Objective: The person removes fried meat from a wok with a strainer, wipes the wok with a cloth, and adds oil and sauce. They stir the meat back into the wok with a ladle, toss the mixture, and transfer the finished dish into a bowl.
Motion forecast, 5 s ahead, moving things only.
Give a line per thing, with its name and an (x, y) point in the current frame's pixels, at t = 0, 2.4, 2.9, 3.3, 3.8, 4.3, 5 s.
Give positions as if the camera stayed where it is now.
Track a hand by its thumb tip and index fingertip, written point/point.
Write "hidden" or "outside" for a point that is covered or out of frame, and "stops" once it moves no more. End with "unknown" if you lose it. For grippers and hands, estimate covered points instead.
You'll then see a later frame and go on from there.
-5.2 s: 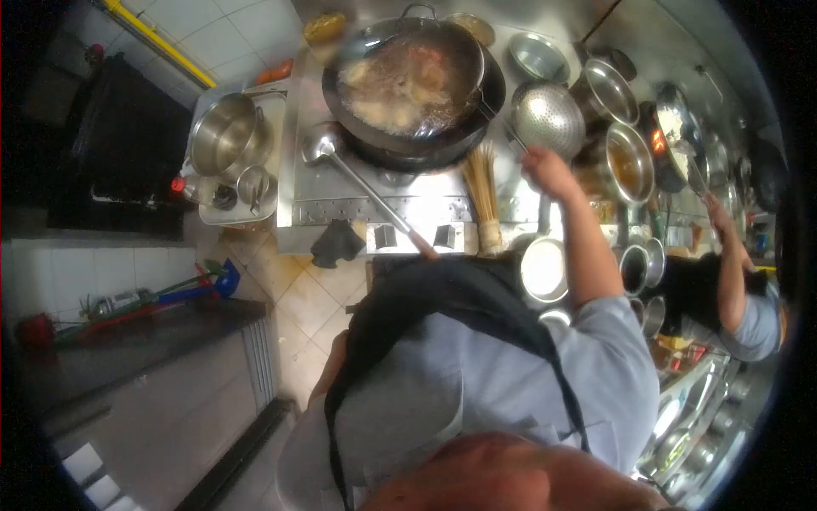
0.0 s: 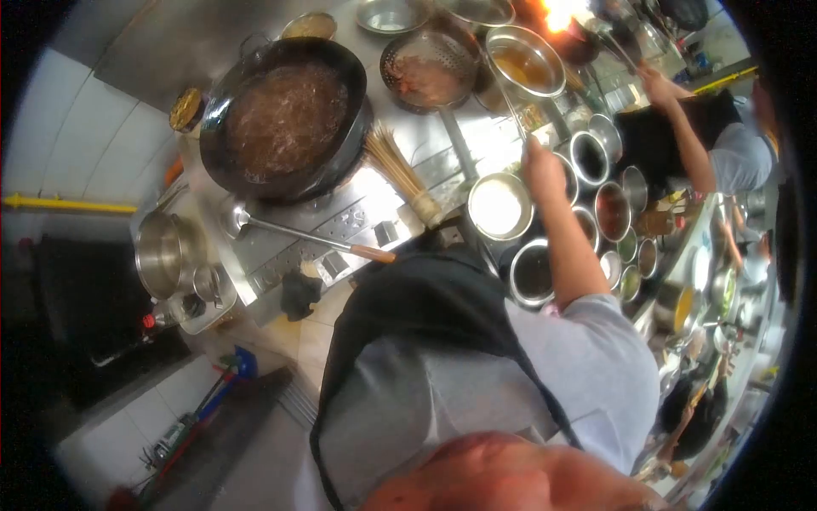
perforated steel strainer: (429, 70) (622, 448) (604, 452) (609, 453) (645, 420) (647, 403) (647, 403)
batch of fried meat: (426, 79) (627, 456) (618, 451) (618, 450) (618, 450) (597, 431) (591, 429)
right hand: (528, 143)/(530, 137) (568, 482)/(570, 479) (556, 473)/(558, 476) (552, 473)/(561, 479) (607, 445)/(606, 444) (575, 440)/(582, 440) (568, 438)/(572, 440)

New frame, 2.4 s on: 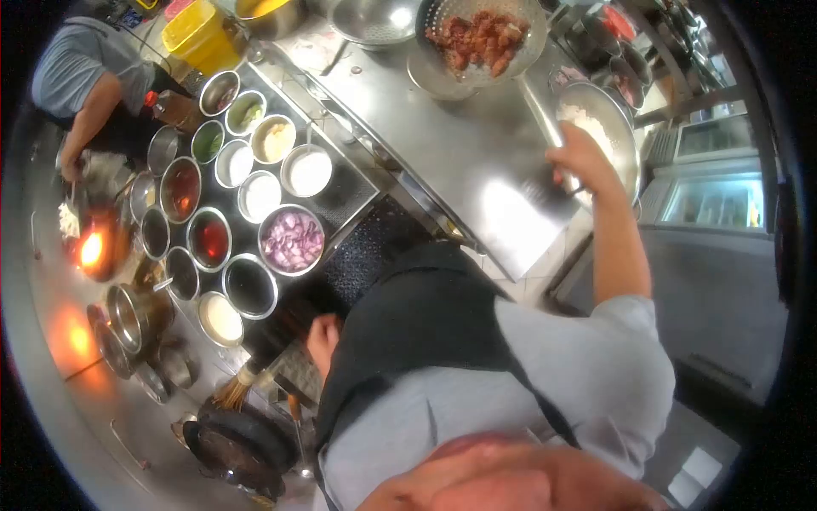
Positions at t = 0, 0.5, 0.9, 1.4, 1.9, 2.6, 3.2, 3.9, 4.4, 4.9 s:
perforated steel strainer: (481, 36) (502, 60) (507, 45) (415, 6) (398, 2) (398, 2) outside (213, 393) (171, 383) (168, 370)
small steel bowl: (437, 77) (437, 77) (437, 77) (437, 77) (467, 77) (462, 79) (467, 84) stops
batch of fried meat: (479, 41) (480, 53) (480, 51) (480, 51) (471, 75) (473, 78) (468, 86) stops
left hand: (335, 319)/(334, 316) (430, 69)/(415, 69) (435, 71)/(424, 72) (418, 138)/(414, 124) (428, 126)/(424, 123) (488, 81)/(483, 59) (432, 93)/(425, 90) (337, 440)/(323, 424) (336, 467)/(328, 456) (313, 455)/(310, 445)
right hand: (553, 151)/(550, 137) (541, 159)/(549, 148) (542, 160)/(558, 137) (470, 83)/(469, 82) (491, 110)/(494, 93) (493, 115)/(498, 104) (497, 82)/(505, 71) (263, 377)/(266, 373) (201, 390)/(205, 388) (278, 328)/(283, 328)

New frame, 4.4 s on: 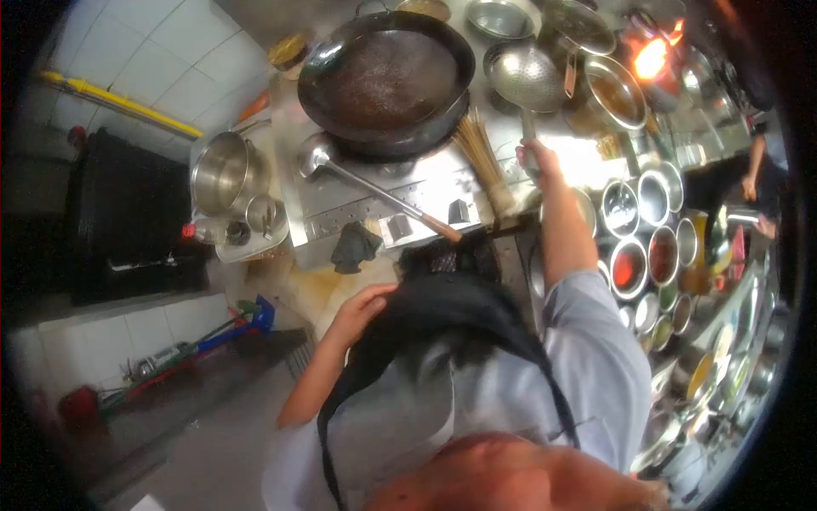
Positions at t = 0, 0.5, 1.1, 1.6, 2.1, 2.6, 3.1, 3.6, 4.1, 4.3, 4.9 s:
left hand: (385, 301)/(398, 288) (410, 271)/(417, 264) (380, 277)/(380, 270) (532, 103)/(529, 101) (606, 99)/(603, 113) (520, 216)/(521, 211) (446, 288)/(460, 290) (515, 358)/(519, 356) (552, 420)/(552, 414) (551, 410)/(550, 401) (375, 300)/(370, 300)
right hand: (524, 137)/(519, 139) (494, 222)/(488, 223) (509, 210)/(506, 204) (505, 213)/(499, 209) (514, 213)/(505, 209) (508, 217)/(498, 211) (500, 309)/(499, 310) (512, 434)/(509, 432) (572, 452)/(571, 449) (590, 465)/(590, 460) (500, 331)/(490, 314)

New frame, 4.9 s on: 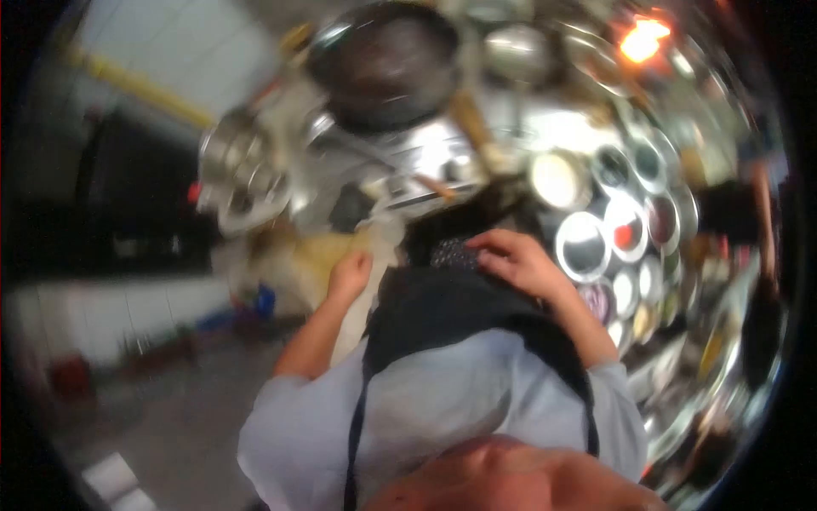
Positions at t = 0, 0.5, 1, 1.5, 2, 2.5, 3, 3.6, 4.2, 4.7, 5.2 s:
long steel ladle with wooden grip: (377, 156) (352, 147) (423, 31) (434, 11) outside (418, 0) (418, 5) outside (418, 14) (422, 13) (411, 2)
dark cloth: (351, 207) (346, 199) (348, 166) (348, 170) (368, 169) (372, 120) (372, 111) (396, 100) (347, 140) (339, 175) (388, 104)
left hand: (366, 254)/(362, 257) (347, 205)/(333, 195) (350, 158)/(362, 156) (347, 175)/(346, 165) (355, 153)/(367, 151) (380, 132)/(384, 127) (364, 114)/(372, 111) (399, 99)/(390, 97) (337, 145)/(346, 131) (331, 166)/(335, 164) (367, 103)/(383, 102)
right hand: (485, 258)/(474, 242) (406, 168)/(410, 164) (433, 82)/(447, 84) (444, 27)/(452, 19) (445, 12)/(453, 6) (440, 10)/(443, 5) (436, 14)/(440, 10) (436, 0)/outside (434, 22)/(436, 16) (439, 18)/(439, 12) (436, 10)/(436, 10)

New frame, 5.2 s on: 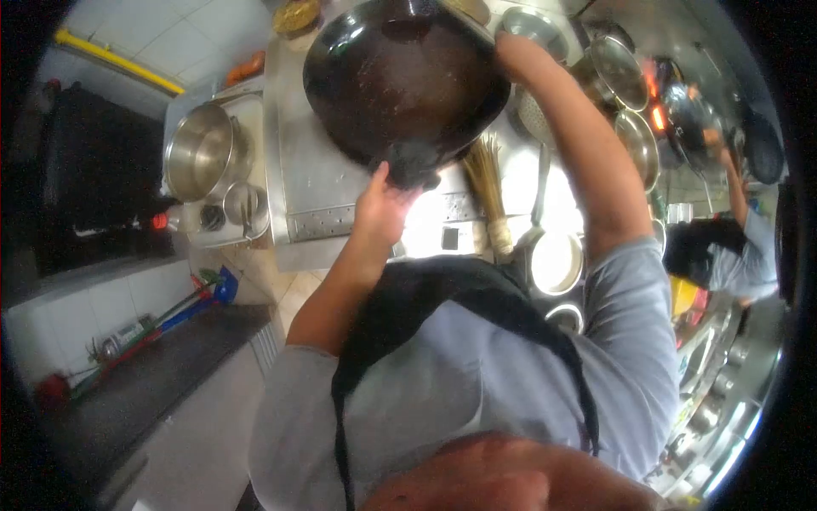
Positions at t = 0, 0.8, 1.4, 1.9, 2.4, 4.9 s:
black wok: (407, 79) (411, 81) (427, 81) (452, 70) (502, 40) hidden
long steel ladle with wooden grip: (472, 26) (472, 15) (517, 11) (552, 6) outside hidden
dark cloth: (412, 165) (430, 178) (455, 194) (482, 186) (531, 145) hidden
left hand: (389, 166)/(406, 160) (418, 163)/(421, 163) (447, 174)/(448, 173) (472, 168)/(471, 166) (531, 122)/(530, 122) unknown
right hand: (504, 52)/(501, 48) (510, 47)/(512, 42) (552, 55)/(555, 49) (585, 51)/(587, 48) (638, 45)/(638, 47) unknown

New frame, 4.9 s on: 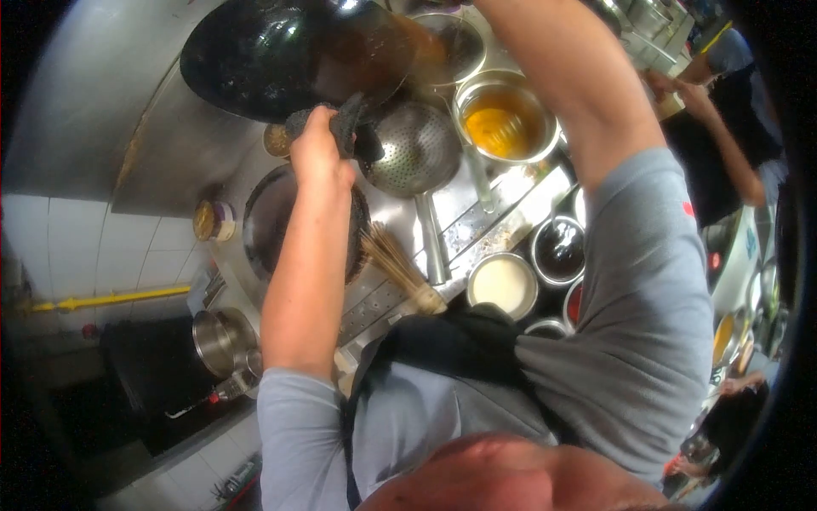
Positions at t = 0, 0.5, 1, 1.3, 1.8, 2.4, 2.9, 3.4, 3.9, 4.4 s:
black wok: hidden hidden (348, 20) (283, 102) (282, 250) (278, 239) (278, 239) (278, 239) hidden hidden
long steel ladle with wooden grip: hidden hidden hidden (422, 17) (250, 216) (348, 252) (326, 283) (500, 429) outside outside
dark cloth: hidden hidden (345, 93) (308, 217) (317, 329) (329, 368) (337, 366) hidden hidden hidden

